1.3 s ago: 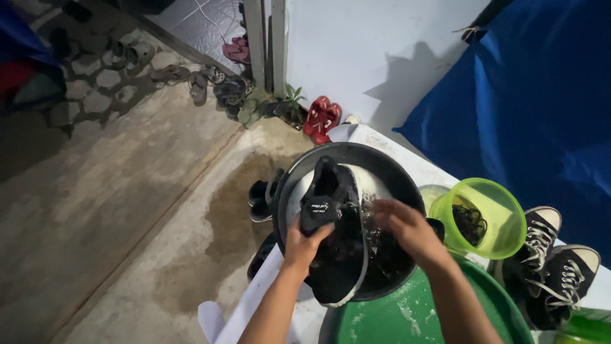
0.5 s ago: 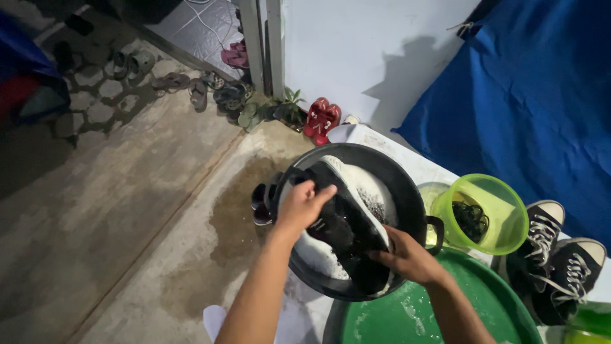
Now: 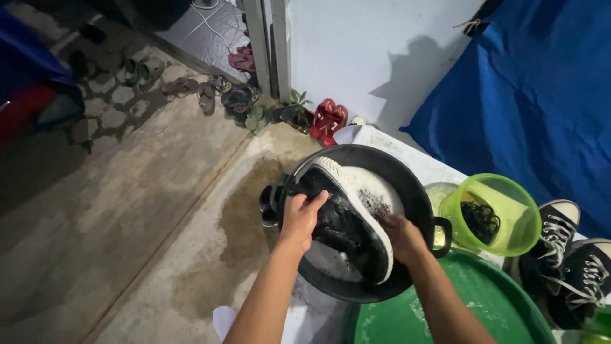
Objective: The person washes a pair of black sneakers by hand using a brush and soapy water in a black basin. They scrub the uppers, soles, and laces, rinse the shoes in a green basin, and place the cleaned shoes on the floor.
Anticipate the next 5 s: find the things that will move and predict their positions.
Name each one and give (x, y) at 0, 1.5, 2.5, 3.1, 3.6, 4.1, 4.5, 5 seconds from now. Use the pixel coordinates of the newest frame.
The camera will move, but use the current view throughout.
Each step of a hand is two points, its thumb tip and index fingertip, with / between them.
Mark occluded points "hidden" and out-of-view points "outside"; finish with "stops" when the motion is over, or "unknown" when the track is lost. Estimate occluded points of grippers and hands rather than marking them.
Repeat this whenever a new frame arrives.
black laceless sneaker with white sole: (344, 222) (334, 205) (330, 188) (330, 185) stops
left hand: (325, 195)/(325, 197) (336, 199)/(336, 198) (335, 180)/(331, 180) (329, 176)/(322, 171) (331, 180)/(325, 179) (327, 176)/(326, 173) (328, 178)/(321, 183) (326, 177)/(322, 176)
right hand: (398, 212)/(384, 214) (390, 213)/(369, 218) (378, 211)/(360, 217) (389, 218)/(377, 215) (378, 211)/(360, 214) (386, 216)/(373, 216) (374, 214)/(356, 215) (383, 225)/(376, 225)

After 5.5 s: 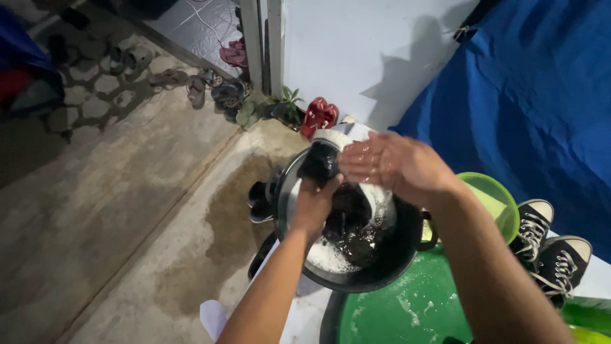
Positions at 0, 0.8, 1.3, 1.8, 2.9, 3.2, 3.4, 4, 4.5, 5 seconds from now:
black laceless sneaker with white sole: (336, 186) (340, 193) (365, 194) (359, 198) (385, 181) (383, 179) (381, 178) (382, 193) (407, 240) outside
left hand: (339, 180)/(327, 166) (318, 138)/(321, 153) (362, 161)/(362, 171) (369, 169)/(357, 161) (379, 201)/(366, 145) (388, 186)/(369, 128) (389, 178)/(365, 124) (366, 190)/(361, 167) (384, 229)/(375, 209) (438, 301)/(433, 288)
right hand: (385, 151)/(356, 164) (374, 214)/(363, 213) (407, 142)/(388, 159) (416, 164)/(402, 171) (414, 147)/(398, 162) (416, 162)/(402, 150) (369, 210)/(390, 163) (364, 214)/(393, 179) (390, 246)/(403, 210) (440, 294)/(437, 286)

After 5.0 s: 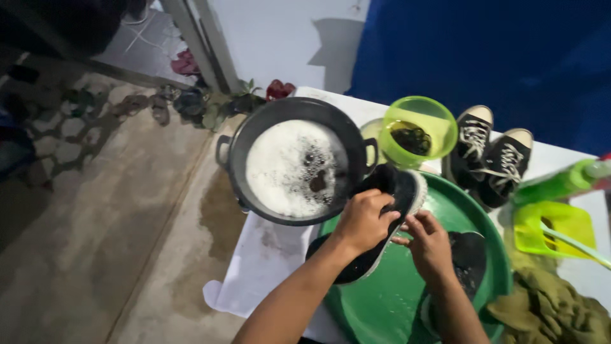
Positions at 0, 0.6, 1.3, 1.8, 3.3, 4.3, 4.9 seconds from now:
black laceless sneaker with white sole: (462, 277) (462, 277) (455, 278) (469, 276) (295, 153) (298, 166) (306, 186)
left hand: (398, 213)/(392, 205) (387, 228)/(382, 221) (414, 303)/(403, 277) (430, 289)/(430, 270) (305, 211)/(292, 184) (303, 172)/(291, 151) (309, 194)/(311, 194)
right hand: (409, 214)/(407, 209) (401, 278)/(403, 264) (426, 307)/(440, 289) (461, 283)/(466, 270) (298, 189)/(306, 157) (314, 193)/(317, 197) (314, 179)/(312, 162)

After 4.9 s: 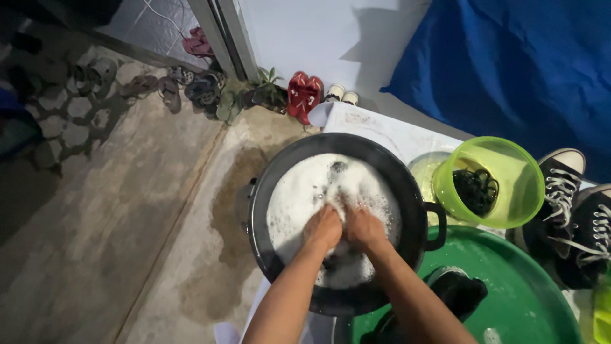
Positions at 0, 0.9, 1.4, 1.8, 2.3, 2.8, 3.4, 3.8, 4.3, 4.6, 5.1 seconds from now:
black laceless sneaker with white sole: (336, 239) (339, 231) (342, 226) (348, 228) (342, 223) (354, 224) (360, 200) (349, 204) (325, 212) (319, 220) (325, 212)
left hand: (332, 220)/(334, 218) (334, 211)/(334, 207) (305, 166)/(300, 162) (298, 155)/(308, 179) (318, 163)/(293, 151) (361, 204)/(363, 202) (336, 199)/(326, 182) (319, 223)/(337, 203) (309, 198)/(303, 189) (315, 200)/(310, 193) (325, 200)/(322, 189)
right hand: (342, 216)/(340, 192) (330, 244)/(340, 224) (370, 231)/(367, 220) (381, 234)/(379, 224) (381, 242)/(376, 227) (380, 240)/(380, 220) (373, 240)/(396, 195) (362, 239)/(382, 218) (383, 201)/(369, 196) (378, 198)/(362, 198) (357, 183)/(339, 197)

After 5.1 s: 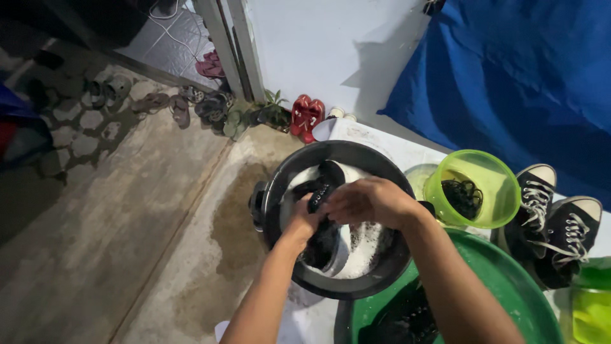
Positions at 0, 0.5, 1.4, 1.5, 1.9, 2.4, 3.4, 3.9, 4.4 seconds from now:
black laceless sneaker with white sole: (327, 220) (333, 212) (340, 188) (338, 188) (334, 188) (337, 191) (332, 217) (323, 221) (325, 225)
left hand: (328, 208)/(324, 199) (328, 205)/(318, 190) (333, 197)/(332, 183) (329, 200)/(325, 183) (326, 199)/(325, 186) (332, 193)/(325, 179) (338, 208)/(335, 201) (328, 212)/(323, 204) (327, 210)/(322, 207)
right hand: (358, 193)/(341, 206) (379, 192)/(366, 197) (381, 192)/(367, 197) (384, 200)/(371, 202) (367, 193)/(355, 200) (383, 192)/(368, 192) (379, 186)/(364, 192) (365, 183)/(349, 187) (375, 184)/(366, 189)

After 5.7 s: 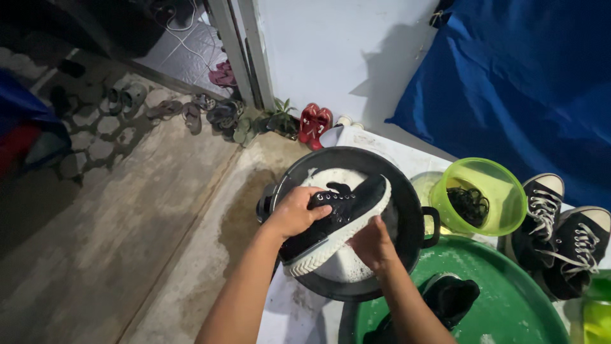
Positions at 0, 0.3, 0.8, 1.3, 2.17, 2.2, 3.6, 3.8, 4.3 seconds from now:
black laceless sneaker with white sole: (337, 222) (342, 220) (349, 214) (320, 192) (339, 189) (340, 189) (334, 184) (341, 185) (326, 214)
left hand: (329, 211)/(328, 200) (330, 209)/(316, 185) (347, 215)/(341, 183) (331, 218)/(288, 172) (351, 214)/(319, 179) (352, 213)/(320, 178) (342, 213)/(303, 175) (342, 216)/(308, 172) (349, 230)/(326, 188)
right hand: (383, 209)/(356, 196) (371, 212)/(360, 194) (370, 202)/(378, 199) (367, 215)/(347, 212) (368, 189)/(350, 197) (368, 187)/(351, 195) (377, 199)/(363, 205) (377, 214)/(366, 213) (374, 193)/(355, 196)

